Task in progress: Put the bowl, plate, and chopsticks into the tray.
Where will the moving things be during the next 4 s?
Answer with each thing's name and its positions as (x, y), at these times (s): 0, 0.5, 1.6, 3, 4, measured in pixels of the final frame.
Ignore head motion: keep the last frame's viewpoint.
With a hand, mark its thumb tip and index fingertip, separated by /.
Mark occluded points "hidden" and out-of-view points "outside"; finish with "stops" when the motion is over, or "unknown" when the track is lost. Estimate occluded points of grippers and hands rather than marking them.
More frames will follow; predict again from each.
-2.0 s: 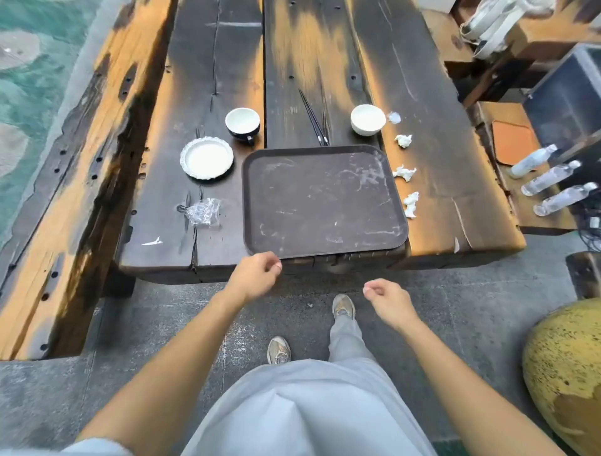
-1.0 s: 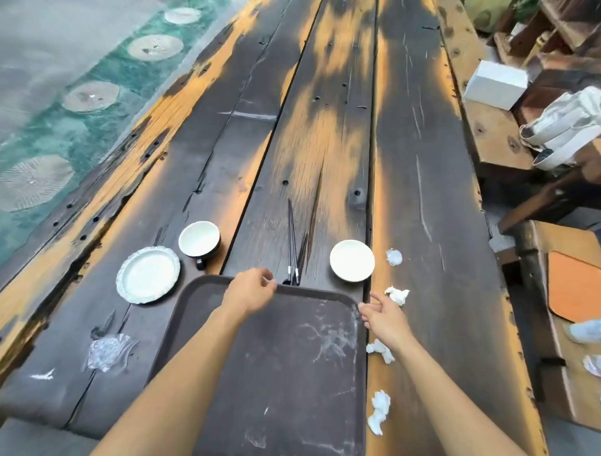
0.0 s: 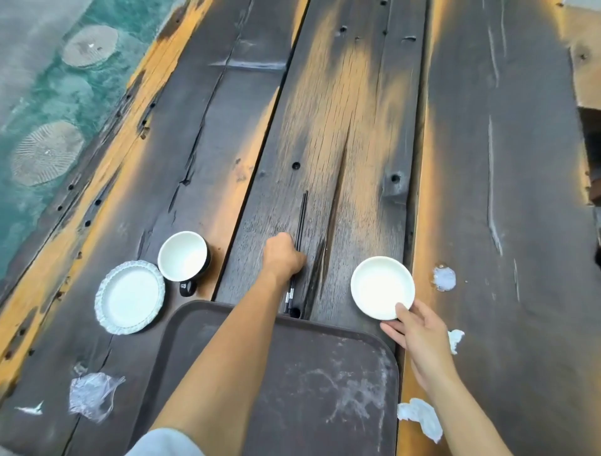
white bowl: (382, 288) (381, 285) (385, 346) (370, 368) (368, 364)
pair of black chopsticks: (298, 249) (302, 245) (287, 342) (274, 333) (270, 339)
left hand: (293, 256)/(292, 255) (296, 254)/(295, 252) (253, 343)/(263, 340) (257, 327)/(267, 323) (262, 335)/(265, 322)
right hand: (396, 305)/(405, 290) (395, 303)/(404, 290) (392, 383)/(402, 361) (380, 402)/(391, 381) (378, 399)/(407, 376)

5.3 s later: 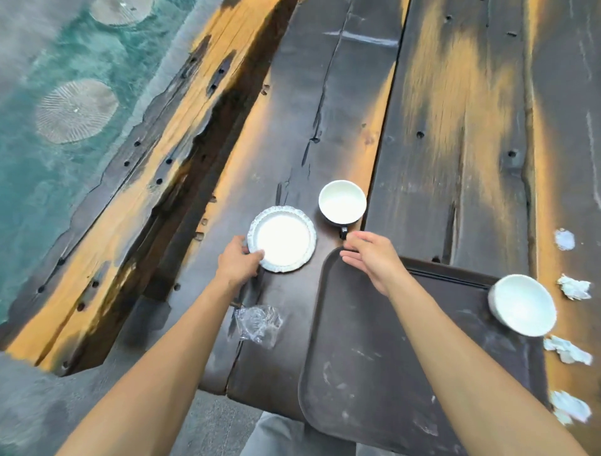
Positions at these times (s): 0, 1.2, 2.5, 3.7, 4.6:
white plate with patterned rim: (282, 239) (310, 249) (349, 294) (353, 292) (357, 295)
black cup with white inside: (342, 203) (377, 204) (365, 295) stops
left hand: (259, 252)/(248, 241) (283, 265)/(279, 259) (327, 322)/(332, 326) (328, 321)/(332, 319) (448, 374)/(443, 317)
right hand: (348, 237)/(348, 238) (372, 240)/(370, 243) (362, 329)/(358, 330) (353, 319)/(348, 325) (562, 422)/(567, 394)

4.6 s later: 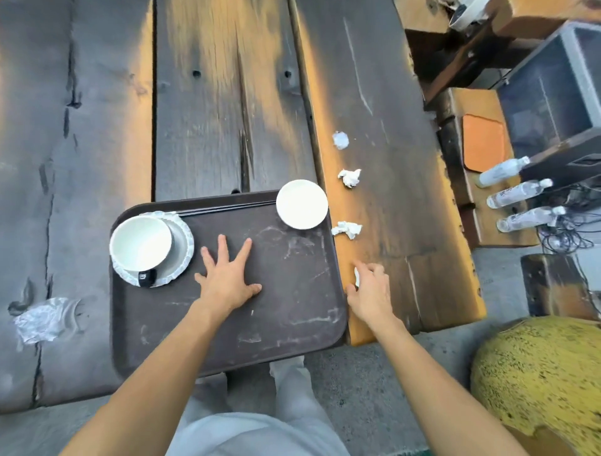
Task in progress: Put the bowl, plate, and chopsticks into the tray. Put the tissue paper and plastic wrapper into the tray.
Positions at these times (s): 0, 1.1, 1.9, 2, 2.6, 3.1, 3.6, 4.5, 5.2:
crumpled white tissue: (349, 178) (348, 162) (298, 249) stops
crumpled white tissue: (347, 229) (345, 171) (308, 262) (306, 270) hidden hidden (317, 261) stops
crumpled white tissue: (357, 276) hidden hidden hidden hidden hidden (327, 278) stops
clear plastic wrapper: (45, 320) (45, 320) (45, 320) (45, 320) (45, 320) (45, 320) (48, 317) (59, 322) (156, 324)
left hand: (260, 287)/(248, 241) (267, 284)/(253, 233) (266, 283)/(252, 236) (265, 283)/(250, 242) (249, 306)/(244, 268) (227, 302)/(224, 275) (20, 334)/(10, 329) (27, 337)/(17, 341) (128, 328)/(129, 318)
right hand: (353, 284)/(355, 263) (351, 176)/(348, 171) (316, 267)/(303, 259) (316, 274)/(302, 261) (310, 283)/(298, 264) (290, 286)/(296, 263) (86, 327)/(98, 312) (54, 320)/(69, 315) (160, 320)/(171, 318)

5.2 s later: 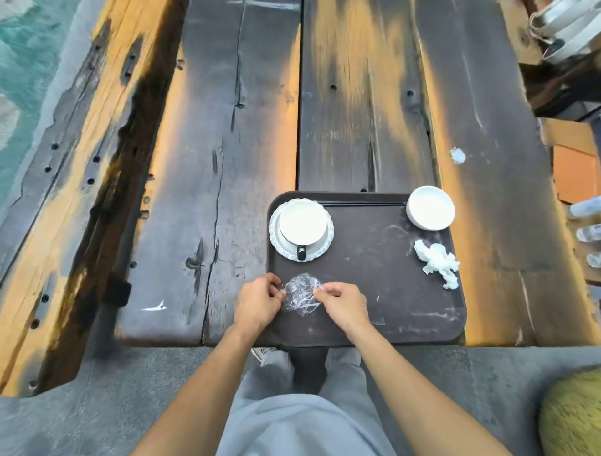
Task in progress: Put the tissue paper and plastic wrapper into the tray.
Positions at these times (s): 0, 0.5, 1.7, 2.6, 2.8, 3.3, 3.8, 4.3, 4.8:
crumpled white tissue: (450, 277) (450, 277) (466, 276) (504, 170) (501, 157) (485, 146) (482, 165) (460, 177) (498, 150)
clear plastic wrapper: (301, 293) (301, 295) (288, 299) stops
left hand: (282, 292)/(281, 285) (285, 279)/(284, 277) (386, 287)/(387, 259) (430, 163)/(426, 143) (435, 155)/(431, 136) stops
right hand: (314, 288)/(317, 290) (325, 286)/(324, 295) (470, 274)/(462, 265) (510, 168)/(504, 160) (494, 172)/(492, 165) (484, 158)/(480, 155) (487, 176)/(483, 173) (468, 188)/(466, 186) (500, 156)/(495, 154)

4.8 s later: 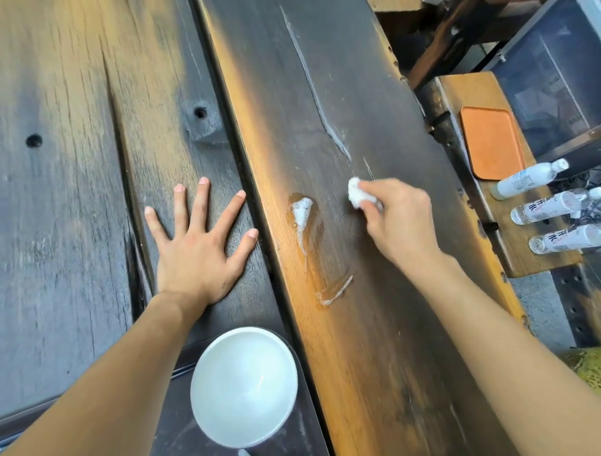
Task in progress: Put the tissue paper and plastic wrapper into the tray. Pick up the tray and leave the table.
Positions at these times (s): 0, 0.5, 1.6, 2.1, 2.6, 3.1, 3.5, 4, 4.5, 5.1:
dark brown tray: (183, 428) (183, 428) (183, 428) (183, 428) (183, 428) (183, 428) (183, 428) (183, 428) (208, 403) (214, 399)
pair of black chopsticks: (182, 371) (182, 371) (182, 371) (182, 371) (182, 371) (182, 371) (182, 371) (182, 371) (182, 371) (109, 383)
crumpled white tissue: (360, 193) (304, 295) (331, 269) (348, 242) (342, 378) (268, 443) outside (276, 455) (276, 455) (276, 445)
left hand: (252, 232)/(238, 192) (252, 232)/(237, 193) (251, 231)/(238, 192) (250, 230)/(237, 193) (198, 295)/(199, 269) outside outside outside outside outside
right hand: (366, 202)/(359, 198) (324, 294)/(308, 288) (349, 278)/(337, 270) (363, 257)/(355, 248) (361, 395)/(348, 379) outside/(273, 451) outside (309, 455)/(306, 421) (313, 438)/(318, 401) (309, 424)/(310, 413)

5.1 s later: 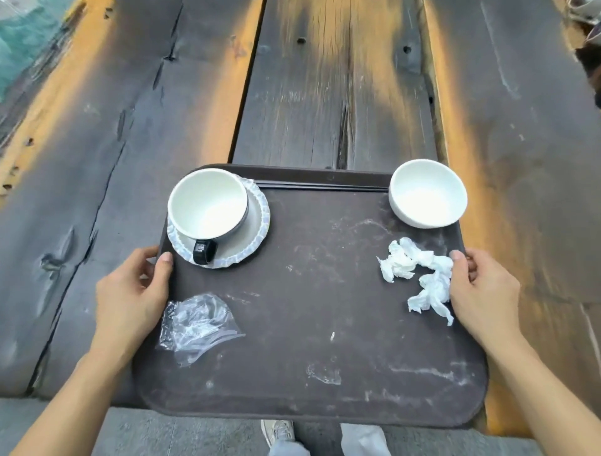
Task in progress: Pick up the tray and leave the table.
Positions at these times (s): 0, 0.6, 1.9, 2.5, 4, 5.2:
dark brown tray: (313, 291) (307, 284) outside outside outside outside
white bowl: (427, 194) (420, 169) hidden hidden hidden hidden
white plate with patterned rim: (226, 228) (204, 245) hidden hidden hidden hidden
black cup with white inside: (208, 206) (176, 222) hidden hidden hidden hidden
pair of black chopsticks: (315, 185) (295, 178) hidden hidden hidden hidden
crumpled white tissue: (396, 263) (398, 248) hidden hidden hidden hidden
crumpled white tissue: (432, 294) (440, 278) hidden hidden hidden hidden
crumpled white tissue: (427, 259) (435, 242) hidden hidden hidden hidden
clear plastic wrapper: (197, 326) (188, 357) hidden hidden hidden hidden
left hand: (167, 256)/(166, 259) (138, 287)/(134, 308) unknown
right hand: (457, 255)/(453, 257) (466, 230)/(459, 228) unknown

